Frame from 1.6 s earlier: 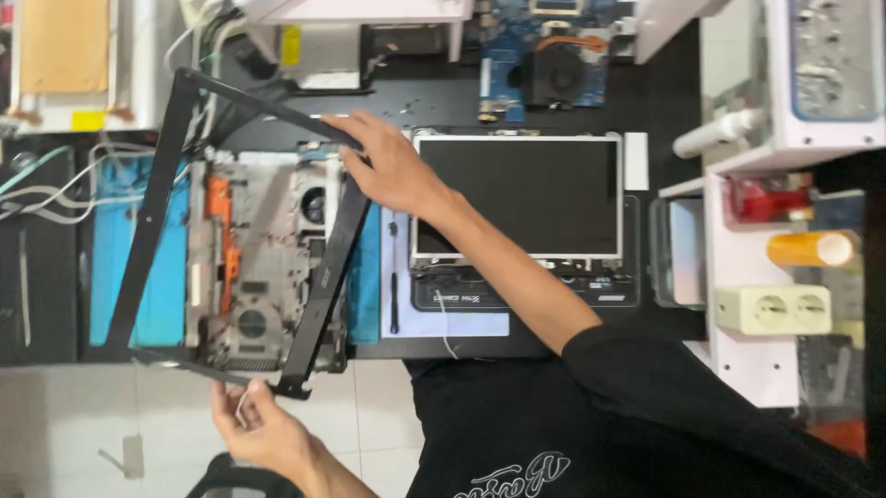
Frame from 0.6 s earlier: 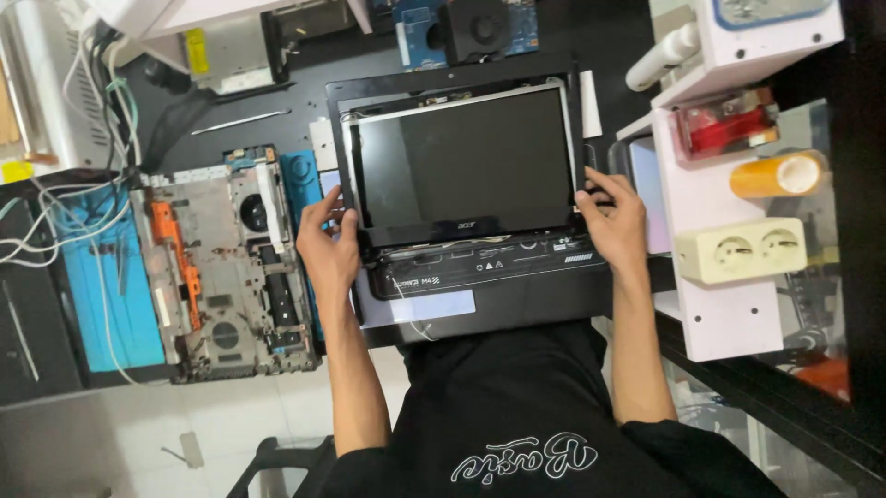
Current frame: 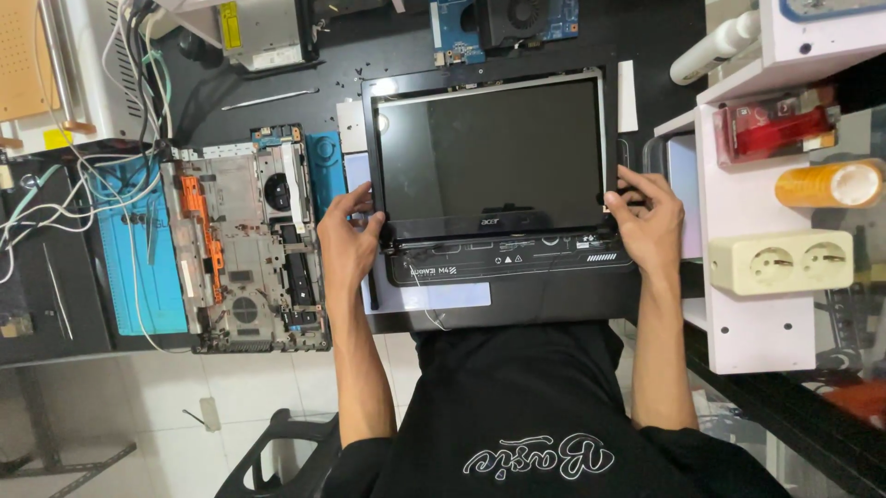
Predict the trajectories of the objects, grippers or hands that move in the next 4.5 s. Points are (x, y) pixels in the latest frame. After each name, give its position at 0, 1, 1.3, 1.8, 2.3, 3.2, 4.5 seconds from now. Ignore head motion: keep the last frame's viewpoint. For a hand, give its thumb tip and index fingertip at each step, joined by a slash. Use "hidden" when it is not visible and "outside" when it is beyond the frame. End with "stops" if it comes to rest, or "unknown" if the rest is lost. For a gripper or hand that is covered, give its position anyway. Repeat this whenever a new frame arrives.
black laptop screen bezel: (489, 152) (485, 153) (486, 155) (486, 161) (487, 169) (495, 174) (502, 182)
laptop display panel with lid and hinges: (490, 159) (490, 159) (490, 159) (490, 159) (487, 169) (495, 174) (502, 181)
left hand: (379, 214)/(368, 180) (382, 220)/(375, 191) (386, 204)/(375, 192) (393, 189)/(375, 172) (393, 160)/(371, 149) (368, 141)/(356, 131) (312, 170)/(329, 161)
right hand: (609, 198)/(618, 169) (604, 200)/(615, 175) (608, 193)/(617, 179) (603, 170)/(611, 143) (610, 149)/(622, 140) (614, 159)/(615, 144) (701, 140)/(690, 119)

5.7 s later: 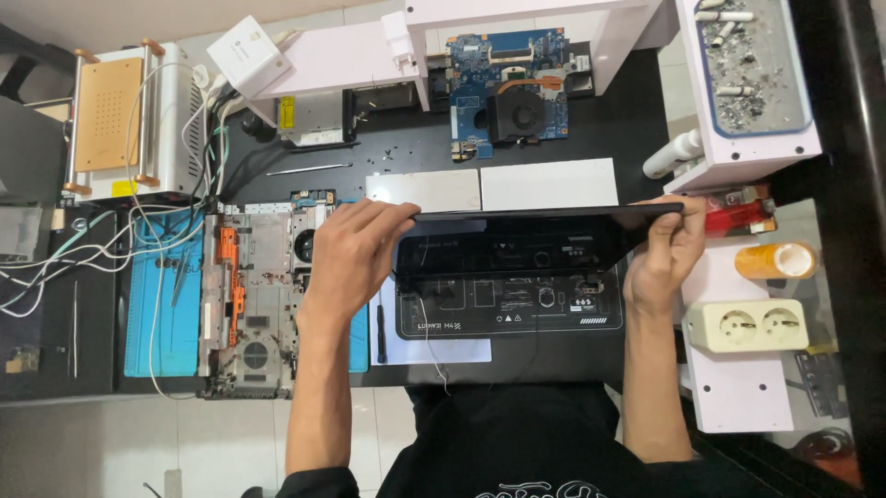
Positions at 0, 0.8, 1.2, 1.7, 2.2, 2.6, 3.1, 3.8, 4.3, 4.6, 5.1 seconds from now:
black laptop screen bezel: (523, 241) (531, 239) (516, 239) (493, 239) (487, 247) (495, 246) (557, 218) (487, 221) (495, 236) (510, 237) (523, 235)
laptop display panel with lid and hinges: (523, 241) (531, 240) (515, 239) (493, 239) (487, 247) (494, 246) (554, 217) (487, 228) (495, 243) (509, 244) (520, 242)
left hand: (408, 220)/(409, 211) (519, 216)/(508, 216) (588, 213)/(565, 216) (647, 219)/(614, 212) (650, 222)/(616, 217) (653, 223)/(661, 204) (573, 150)/(565, 121) (336, 201)/(347, 185) (371, 204)/(373, 199) (457, 213)/(456, 192) (534, 208)/(518, 195)
right hand: (671, 210)/(658, 210) (672, 215)/(658, 212) (670, 215)/(655, 208) (681, 217)/(658, 210) (651, 232)/(637, 232) (647, 236)/(630, 231) (660, 203)/(652, 168) (616, 168)/(616, 154) (634, 187)/(636, 171) (632, 196)/(630, 184) (628, 198)/(630, 185)

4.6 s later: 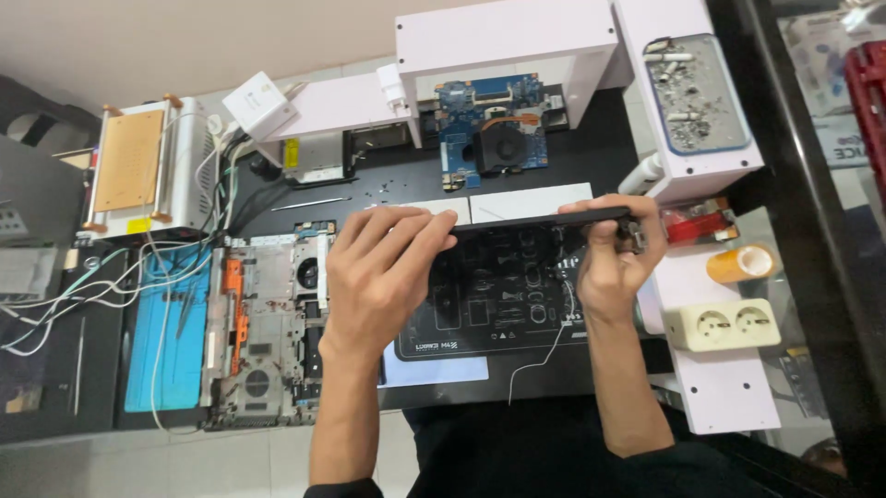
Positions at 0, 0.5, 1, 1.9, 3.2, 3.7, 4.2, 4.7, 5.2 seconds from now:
black laptop screen bezel: (498, 256) (510, 254) (523, 259) (488, 238) (475, 272) (484, 277) (490, 275) (489, 274) (488, 266)
laptop display panel with lid and hinges: (498, 263) (509, 260) (523, 263) (487, 243) (475, 272) (484, 277) (490, 275) (489, 274) (488, 266)
left hand: (451, 234)/(449, 215) (518, 228)/(503, 217) (548, 226)/(536, 211) (628, 229)/(642, 206) (312, 285)/(321, 268) (342, 275)/(338, 269) (339, 277)/(331, 268) (333, 285)/(335, 268) (316, 276)/(333, 269)
right hand: (604, 217)/(603, 207) (601, 219)/(603, 208) (622, 235)/(632, 218) (636, 241)/(644, 224) (440, 269)/(434, 256) (432, 276)/(427, 259) (364, 261)/(374, 254) (339, 258)/(348, 260) (357, 263)/(353, 253)

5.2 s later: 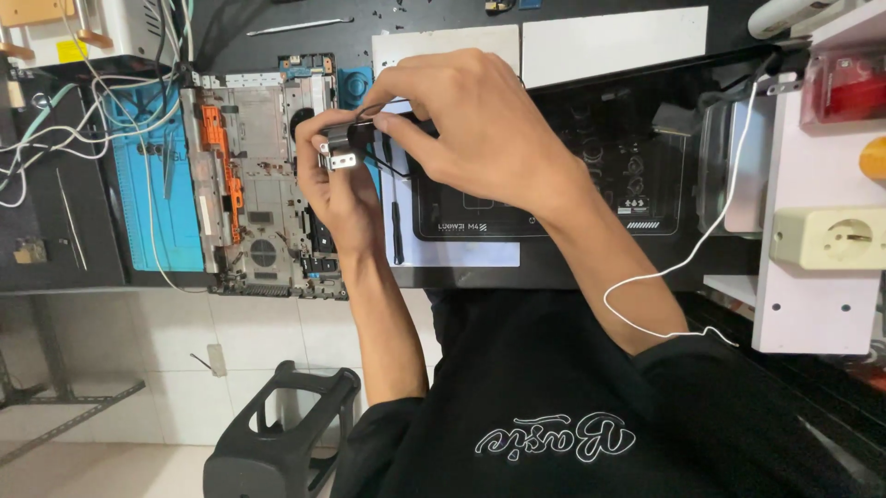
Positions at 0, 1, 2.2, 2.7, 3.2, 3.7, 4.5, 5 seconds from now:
black laptop screen bezel: (570, 136) (551, 151) (548, 145) (538, 149) (532, 147) (538, 149) (531, 142) (539, 149)
laptop display panel with lid and hinges: (570, 136) (551, 151) (548, 145) (538, 149) (532, 147) (538, 149) (531, 142) (539, 149)
right hand: (382, 124)/(375, 108) (395, 169)/(390, 146) (385, 172)/(377, 133) (361, 174)/(363, 134) (360, 170)/(355, 135) (385, 172)/(360, 138) (361, 160)/(344, 133) (342, 163)/(353, 124)

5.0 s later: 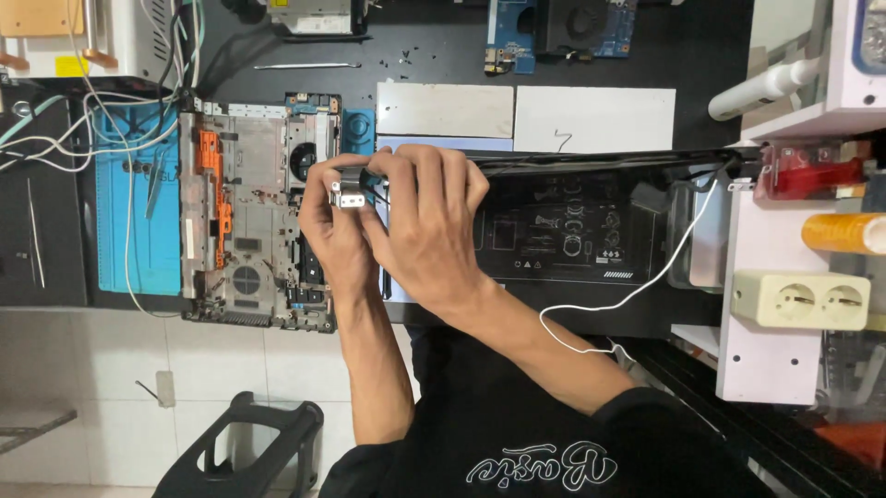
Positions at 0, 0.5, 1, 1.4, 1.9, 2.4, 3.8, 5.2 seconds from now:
black laptop screen bezel: (547, 201) (549, 200) (552, 193) (553, 159) (558, 101) (483, 178) (524, 172) (525, 177)
laptop display panel with lid and hinges: (547, 201) (549, 200) (552, 193) (553, 159) (558, 101) (483, 178) (524, 172) (525, 177)
left hand: (334, 174)/(360, 169) (335, 175)/(361, 167) (362, 167)/(375, 164) outside (352, 242)/(367, 201) (359, 175)/(363, 159) (416, 151)/(405, 140) (568, 271)/(572, 238)
right hand: (361, 198)/(380, 165) (364, 194)/(377, 168) (478, 180)/(491, 129) (626, 137)/(653, 126) (724, 133)/(707, 100) (558, 244)/(547, 230) (578, 275)/(588, 248) (594, 275)/(605, 240)

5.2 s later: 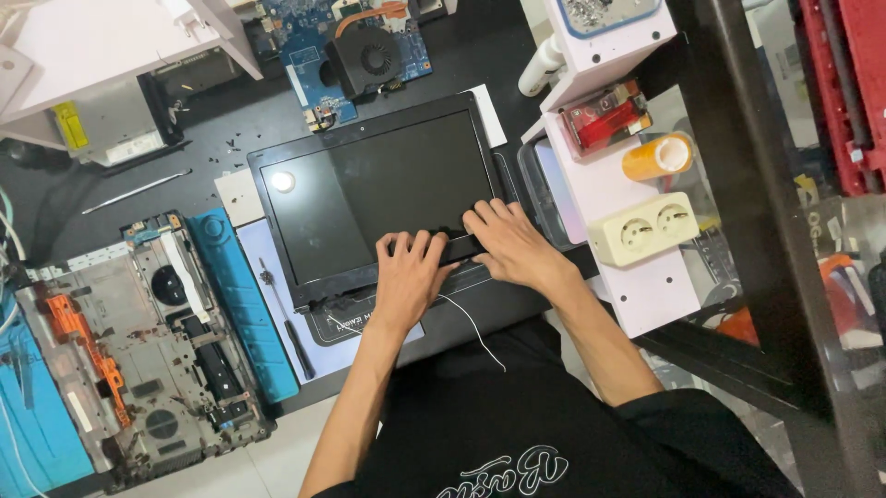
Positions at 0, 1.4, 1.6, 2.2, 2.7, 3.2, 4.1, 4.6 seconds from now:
right hand: (480, 258)/(472, 225) (489, 276)/(492, 260) (482, 269)/(483, 256) (501, 264)/(498, 258) (506, 266)/(500, 259) (510, 260)/(509, 255) (504, 259)/(506, 253) (491, 256)/(494, 250)

